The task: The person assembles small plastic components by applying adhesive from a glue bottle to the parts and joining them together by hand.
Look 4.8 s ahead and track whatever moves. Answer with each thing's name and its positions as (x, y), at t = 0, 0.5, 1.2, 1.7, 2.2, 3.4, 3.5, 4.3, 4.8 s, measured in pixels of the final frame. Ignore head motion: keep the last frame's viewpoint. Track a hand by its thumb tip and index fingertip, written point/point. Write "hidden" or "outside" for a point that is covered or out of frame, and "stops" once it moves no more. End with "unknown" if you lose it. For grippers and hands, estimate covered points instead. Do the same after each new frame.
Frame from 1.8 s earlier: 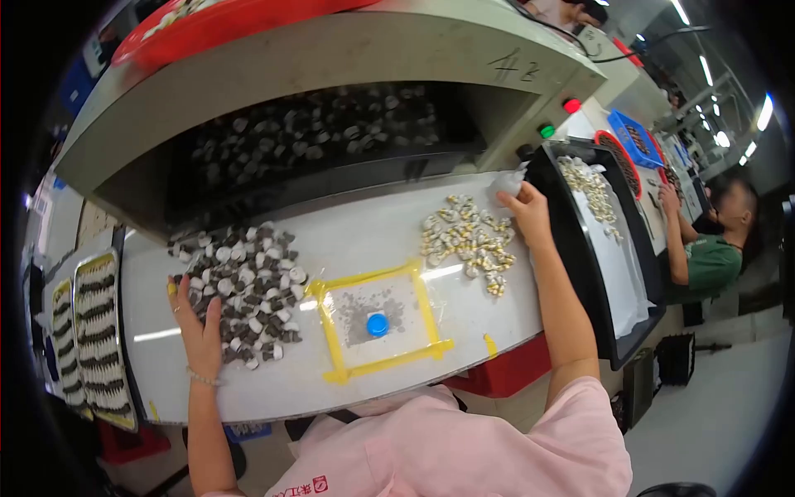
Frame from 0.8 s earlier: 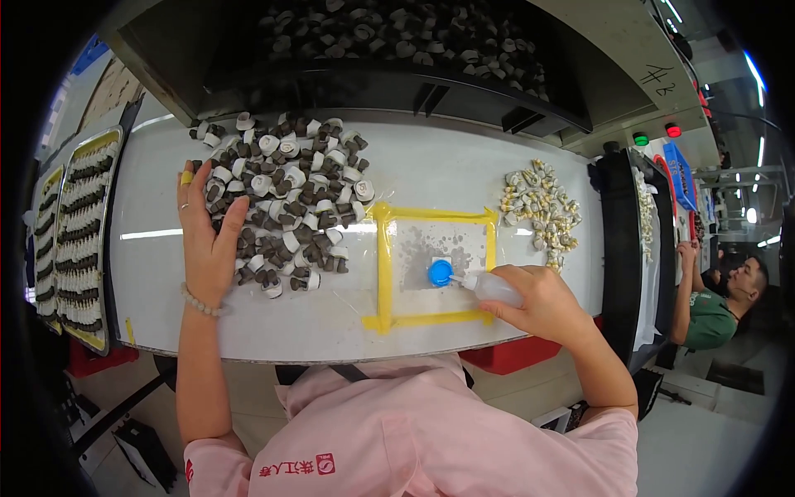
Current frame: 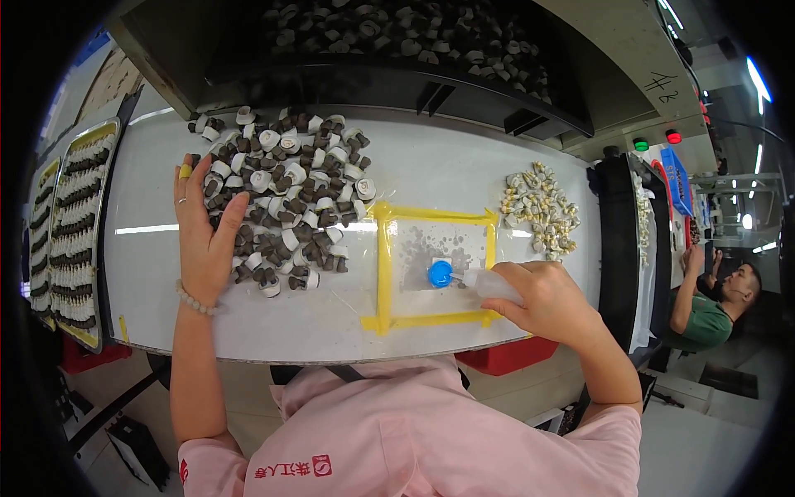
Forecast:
translucent glue bottle: (494, 285) (567, 241) (591, 184) stops
gray and white figurine lower half: hidden hidden hidden (309, 283) (319, 287) (392, 307) (398, 311) (403, 313) (408, 316)
white and gold figurine upper half: hidden hidden hidden hidden (484, 280) (443, 275) (443, 275) (425, 311) (426, 315)
left hand: (238, 197)/(208, 160) (222, 200)/(198, 165) (220, 194)/(181, 160) (290, 301)/(277, 267) (316, 298)/(315, 279) (376, 316)/(385, 290) (381, 318)/(387, 293) (388, 319)/(396, 300) (389, 323)/(396, 305)
right hand: (490, 305)/(503, 279) (551, 247)/(555, 226) (579, 220)/(595, 207) (537, 247)/(536, 230) (478, 290)/(489, 276) (448, 285)/(445, 270) (449, 285)/(446, 269) (429, 322)/(420, 295) (429, 321)/(422, 299)

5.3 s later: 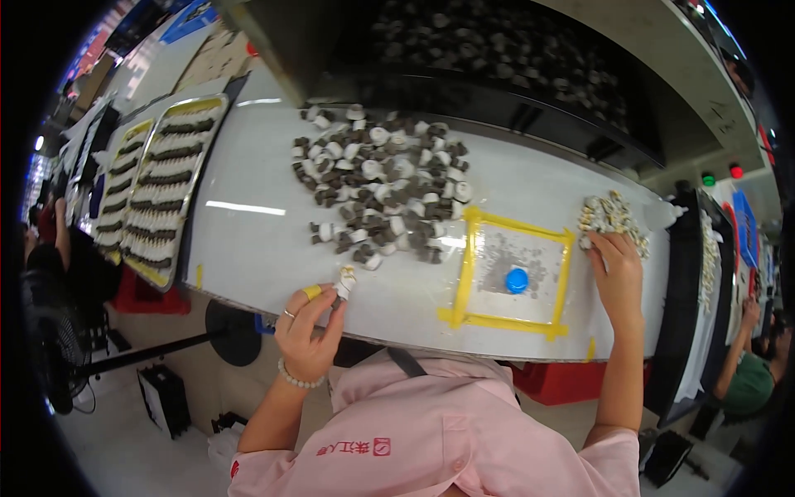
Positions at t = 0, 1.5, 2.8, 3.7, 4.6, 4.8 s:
gray and white figurine lower half: (343, 290) (301, 267) stops
white and gold figurine upper half: (348, 275) (302, 253) stops
gray and white figurine lower half: (368, 257) (465, 302) (396, 306) hidden (314, 276) (314, 276)
white and gold figurine upper half: hidden (520, 280) (407, 291) hidden (317, 260) (317, 260)
gray and white figurine lower half: (323, 232) (323, 232) (323, 232) (323, 235) (459, 298) (474, 304)
white and gold figurine upper half: hidden hidden hidden (570, 278) (517, 279) (521, 280)
left hand: (339, 304)/(332, 292) (454, 304)/(466, 294) (398, 321)/(390, 303) (324, 252)/(318, 226) (446, 305)/(455, 285) (460, 313)/(466, 291)
right hand: (595, 253)/(594, 236) (526, 292)/(522, 274) (583, 248)/(582, 233) (570, 290)/(574, 273) (523, 292)/(520, 273) (524, 294)/(523, 273)

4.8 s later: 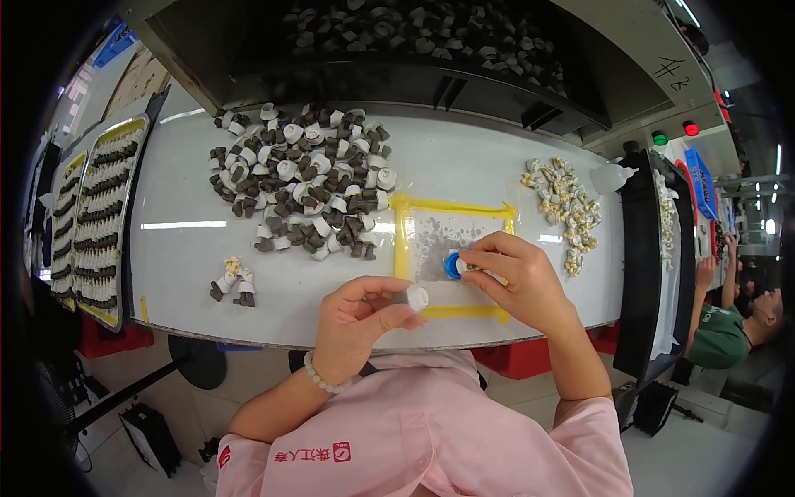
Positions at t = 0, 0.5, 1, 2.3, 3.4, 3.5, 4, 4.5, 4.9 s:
gray and white figurine lower half: (414, 298) (423, 301) (424, 309) hidden (255, 300) stops
white and gold figurine upper half: (465, 265) (444, 296) (440, 307) hidden (262, 279) stops
gray and white figurine lower half: (273, 244) (273, 244) (273, 244) (258, 243) (423, 302) (422, 303) (422, 313) (296, 309) (298, 313)
white and gold figurine upper half: hidden hidden hidden (517, 240) (452, 293) (444, 299) (436, 310) (301, 289) (306, 291)
left hand: (403, 309)/(406, 284) (411, 311)/(415, 290) (410, 321)/(413, 304) (260, 254)/(257, 229) (407, 312)/(414, 288) (407, 313)/(415, 290) (406, 323)/(411, 304) (294, 325)/(287, 311) (244, 310)/(222, 273)
right hand: (470, 278)/(465, 257) (453, 309)/(444, 283) (445, 322)/(437, 297) (517, 253)/(519, 236) (461, 303)/(452, 277) (454, 312)/(444, 286) (450, 311)/(443, 288) (550, 218)/(553, 208) (514, 249)/(517, 225)

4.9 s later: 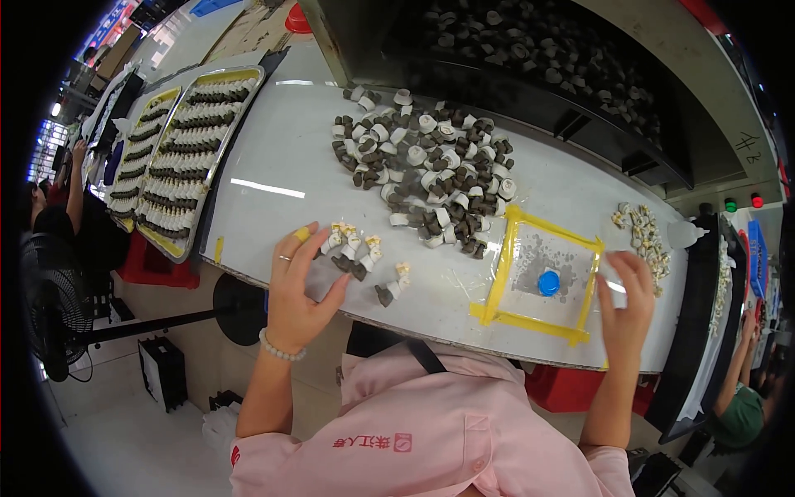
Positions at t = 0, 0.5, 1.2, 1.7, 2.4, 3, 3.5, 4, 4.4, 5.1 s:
gray and white figurine lower half: (389, 292) (390, 292) (381, 281) (381, 277) (384, 278) (186, 251) (176, 255) (179, 250) stops
white and gold figurine upper half: (402, 273) (403, 270) hidden hidden (396, 262) (190, 237) (181, 244) (186, 241) stops
left hand: (333, 276)/(323, 235) (333, 272)/(336, 241) (348, 268)/(348, 245) (378, 294)/(361, 249) (387, 286)/(370, 244) (195, 259)/(168, 248) (185, 259)/(167, 246) (189, 253)/(172, 243) (192, 252)/(175, 242) (156, 248)/(155, 239)
right hand: (596, 280)/(604, 259) (418, 294)/(402, 278) (410, 286)/(394, 270) (402, 281)/(397, 266) (415, 288)/(409, 267) (445, 319)/(437, 300) (447, 316)/(440, 298) (446, 316)/(441, 298) (445, 316)/(439, 297) (407, 292)/(394, 268)

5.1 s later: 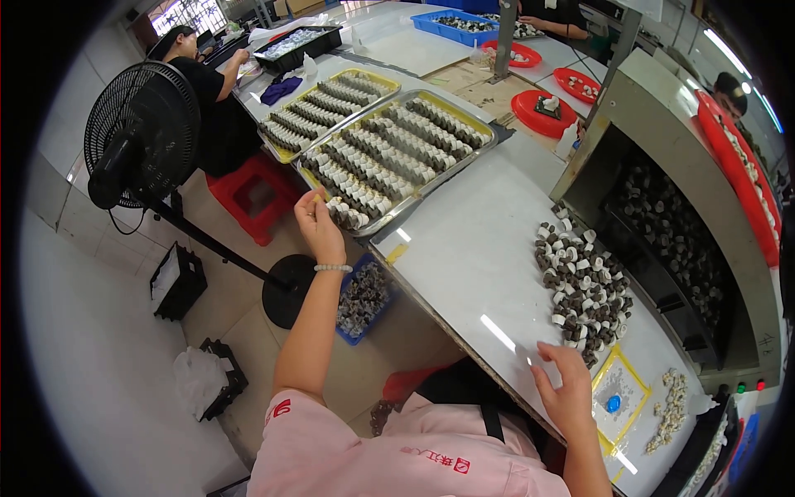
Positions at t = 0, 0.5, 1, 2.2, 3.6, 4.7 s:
white and gold figurine upper half: hidden hidden hidden hidden (624, 423) (617, 405)
left hand: (317, 198)/(318, 190) (340, 190)/(342, 196) (306, 193)/(320, 198) (512, 302)/(523, 285) (573, 398)/(585, 391) (582, 410)/(588, 399)
right hand: (536, 370)/(541, 350) (513, 331)/(516, 306) (532, 361)/(537, 337) (617, 436)/(628, 426) (611, 431)/(624, 422) (608, 417)/(616, 400)

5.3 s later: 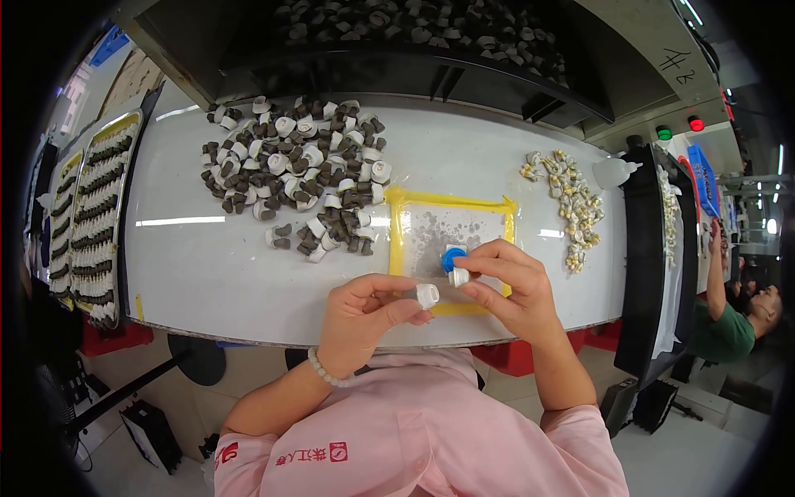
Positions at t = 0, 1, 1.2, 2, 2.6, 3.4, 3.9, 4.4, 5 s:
gray and white figurine lower half: (424, 296) (285, 296) (281, 300) stops
white and gold figurine upper half: (460, 277) (287, 277) (285, 276) stops
gray and white figurine lower half: (311, 250) (311, 250) (311, 250) (312, 253) (392, 298) (422, 297) (392, 304) (253, 289) hidden
white and gold figurine upper half: hidden hidden hidden (496, 253) (453, 259) (441, 295) (410, 297) (261, 268) hidden
left hand: (409, 306)/(413, 283) (286, 311)/(276, 298) (287, 304)/(277, 288) (302, 261)/(301, 241) (396, 319)/(393, 282) (407, 303)/(416, 282) (379, 319)/(376, 291) (254, 296)/(242, 286) (285, 249)/(270, 230)
right hand: (463, 290)/(457, 263) (559, 203)/(567, 191) (550, 192)/(556, 179) (501, 265)/(504, 250) (469, 271)/(456, 254) (452, 310)/(440, 282) (476, 272)/(468, 248) (536, 191)/(529, 173) (501, 283)/(507, 266)

